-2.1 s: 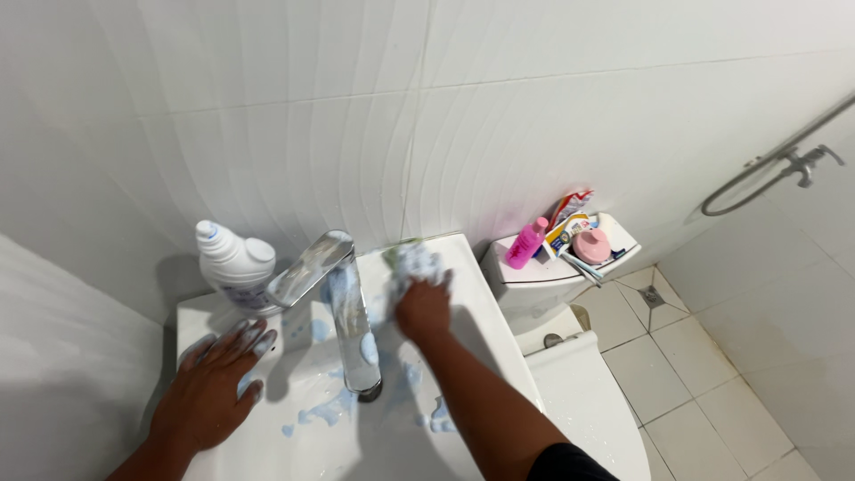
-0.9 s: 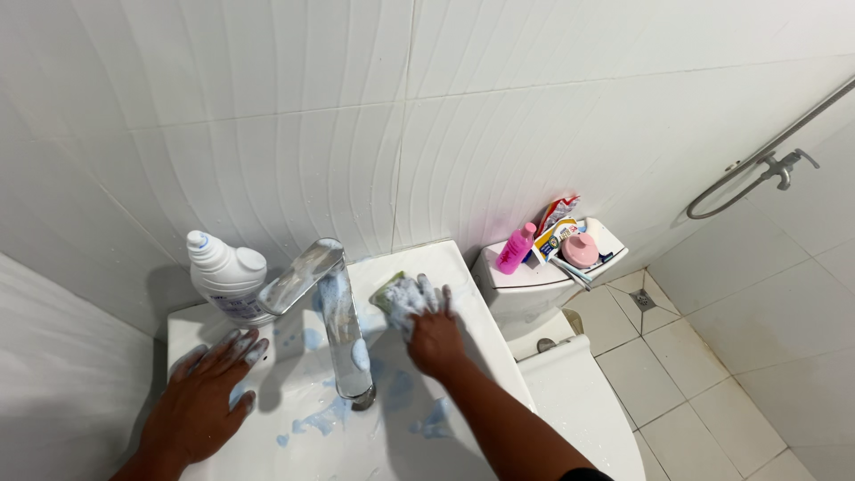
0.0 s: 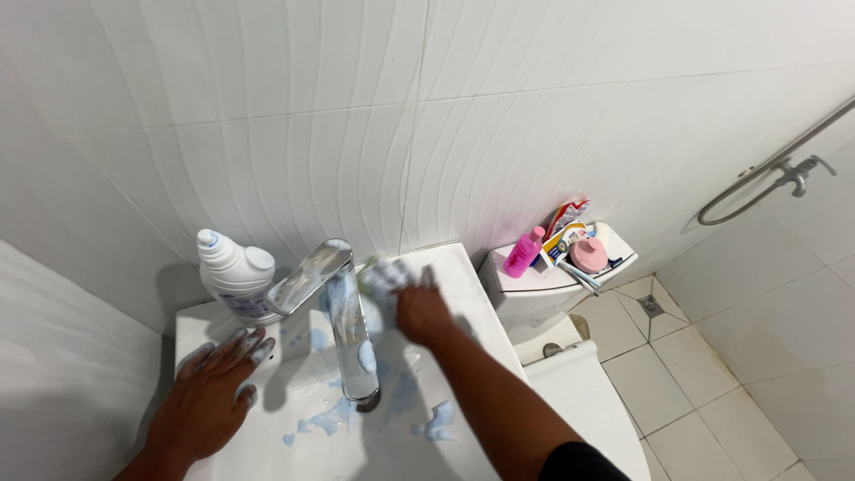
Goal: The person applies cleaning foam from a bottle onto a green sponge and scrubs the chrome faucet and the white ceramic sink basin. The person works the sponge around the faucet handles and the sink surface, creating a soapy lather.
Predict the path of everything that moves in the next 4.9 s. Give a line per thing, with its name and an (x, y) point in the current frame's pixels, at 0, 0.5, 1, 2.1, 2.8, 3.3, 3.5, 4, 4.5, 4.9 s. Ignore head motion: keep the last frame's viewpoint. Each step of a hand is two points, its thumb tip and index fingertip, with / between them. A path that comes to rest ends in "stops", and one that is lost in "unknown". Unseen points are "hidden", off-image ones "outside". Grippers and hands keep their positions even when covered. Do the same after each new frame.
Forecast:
green soapy sponge: (381, 281) (379, 294) (407, 309) (449, 264) (381, 288) (387, 304) (447, 288) (446, 294) (442, 273) (451, 273)
left hand: (249, 389)/(265, 341) (249, 394)/(267, 343) (253, 396)/(269, 344) (253, 397)/(267, 345) (250, 399)/(265, 345) (248, 402)/(262, 349) (249, 404)/(262, 351) (250, 398)/(265, 343) (251, 396)/(266, 341) (309, 387)/(310, 359)
right hand: (404, 306)/(398, 295) (390, 327)/(388, 310) (421, 346)/(423, 329) (445, 302)/(452, 285) (395, 320)/(396, 312) (407, 339)/(408, 329) (439, 327)/(442, 320) (438, 335)/(441, 326) (455, 307)/(455, 292) (445, 305)/(449, 290)

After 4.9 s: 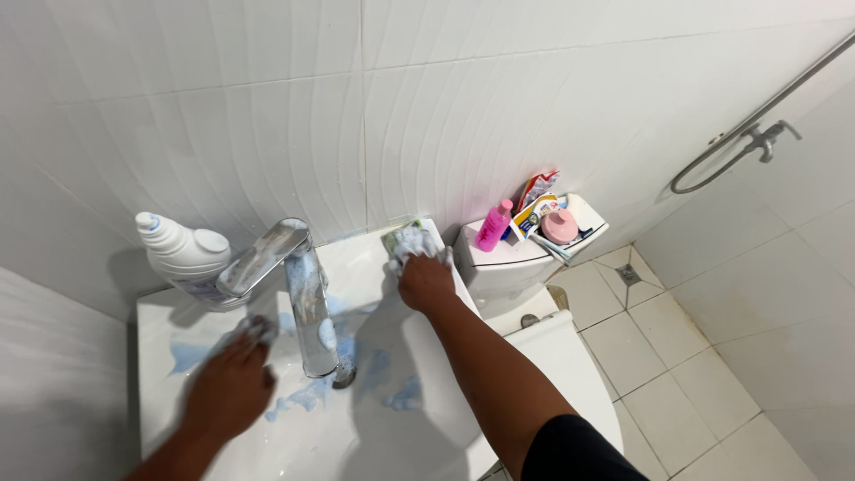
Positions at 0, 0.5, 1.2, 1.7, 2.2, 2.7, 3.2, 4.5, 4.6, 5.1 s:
green soapy sponge: (407, 243) (399, 251) (404, 238) (415, 263) (421, 274) (409, 259) (379, 255) (412, 245) (409, 239) (381, 239)
left hand: (265, 367)/(265, 339) (333, 337)/(338, 301) (372, 292)/(373, 272) (362, 285)/(381, 264) (359, 286)/(375, 255) (364, 285)/(366, 253) (344, 296)/(346, 279) (334, 307)/(339, 298) (338, 299)/(342, 291) (332, 305)/(336, 287)
right hand: (403, 276)/(408, 261) (398, 284)/(405, 267) (406, 275)/(412, 260) (412, 300)/(422, 287) (413, 311)/(428, 294) (407, 300)/(418, 279) (386, 290)/(398, 274) (402, 274)/(414, 264) (395, 272)/(407, 263) (371, 270)/(385, 261)

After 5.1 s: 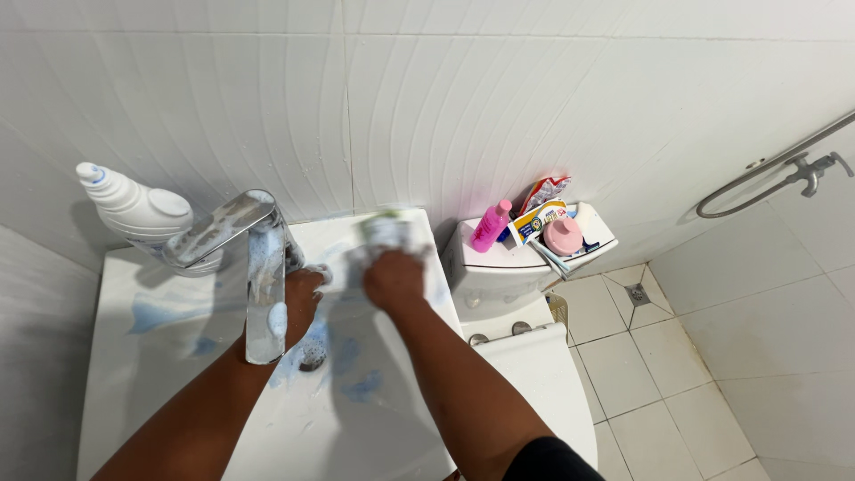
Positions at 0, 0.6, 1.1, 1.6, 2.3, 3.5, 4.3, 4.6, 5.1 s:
green soapy sponge: (382, 231) (346, 236) (348, 235) (400, 271) (427, 288) (419, 237) (417, 233) (427, 266) (408, 240)
left hand: (317, 292)/(324, 275) (314, 293)/(324, 286) (305, 303)/(308, 275) (307, 301)/(318, 283) (366, 302)/(367, 268) (387, 287)/(389, 250) stops
right hand: (365, 262)/(384, 255) (338, 267)/(352, 255) (335, 270)/(345, 258) (402, 303)/(399, 291) (437, 321)/(436, 319) (428, 269)/(427, 269) (425, 270)/(423, 262) (437, 303)/(432, 290) (421, 274)/(419, 269)

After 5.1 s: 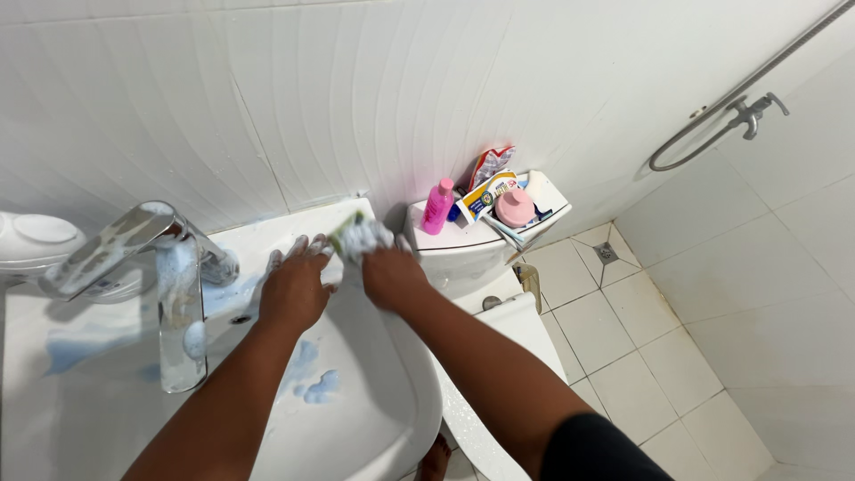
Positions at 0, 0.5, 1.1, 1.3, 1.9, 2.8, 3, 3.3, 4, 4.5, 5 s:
green soapy sponge: (355, 237) (364, 232) (357, 230) (373, 262) (379, 277) (400, 306) (387, 277) (359, 211) (361, 249) (358, 240) (335, 248)
left hand: (333, 289)/(331, 249) (330, 280)/(332, 245) (308, 272)/(331, 240) (315, 263)/(329, 232) (319, 253)/(322, 227) (323, 249)/(322, 222) (325, 251)/(324, 223) (324, 251)/(323, 223) (323, 252)/(322, 224) (321, 253)/(322, 226) (315, 236)/(301, 208)
right hand: (374, 272)/(372, 266) (373, 263)/(374, 266) (370, 264)/(373, 264) (385, 296)/(390, 295) (400, 314)/(396, 306) (407, 342)/(412, 334) (394, 309)/(400, 295) (368, 239)/(367, 238) (368, 258)/(370, 260) (365, 286)/(365, 270) (350, 282)/(352, 283)

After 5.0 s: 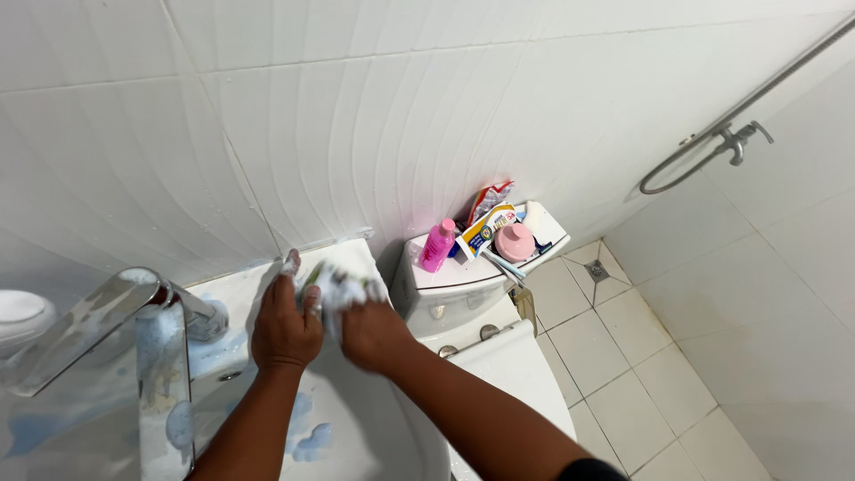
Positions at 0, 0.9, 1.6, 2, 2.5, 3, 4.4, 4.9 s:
green soapy sponge: (331, 290) (272, 295) (245, 292) (377, 288) (374, 319) (380, 315) (361, 264) (361, 265)
left hand: (312, 285)/(297, 255) (257, 353)/(242, 311) (230, 365)/(219, 328) (306, 327)/(299, 291) (331, 299)/(307, 262) (329, 301)/(314, 265) stops
right hand: (349, 326)/(350, 326) (280, 357)/(283, 341) (258, 355)/(271, 340) (370, 336)/(377, 309) (372, 373)/(383, 348) (388, 374)/(394, 353) (353, 311)/(368, 285) (356, 314)/(368, 289)

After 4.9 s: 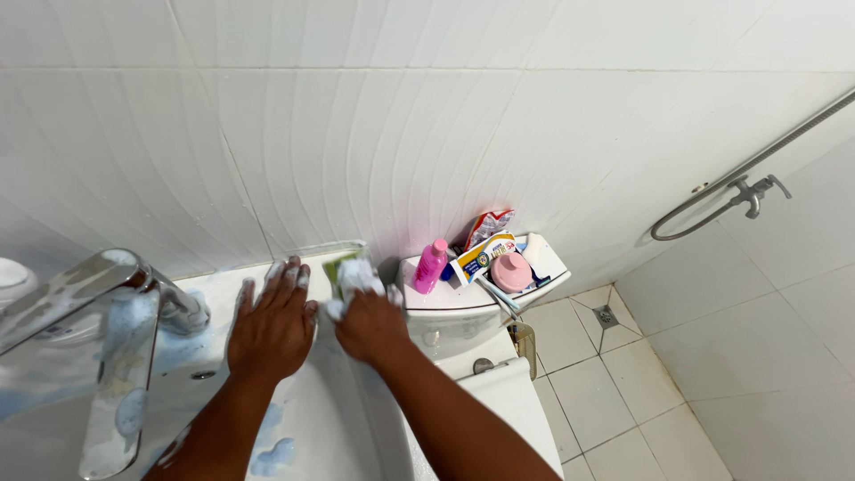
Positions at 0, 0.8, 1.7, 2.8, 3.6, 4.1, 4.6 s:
green soapy sponge: (349, 274) (365, 314) (374, 357) (368, 337) (369, 337) (353, 312) (348, 278)
right hand: (338, 322)/(354, 298) (351, 364)/(371, 333) (366, 426)/(386, 387) (353, 397)/(376, 364) (373, 396)/(370, 377) (363, 358)/(359, 353) (355, 316)/(354, 314)

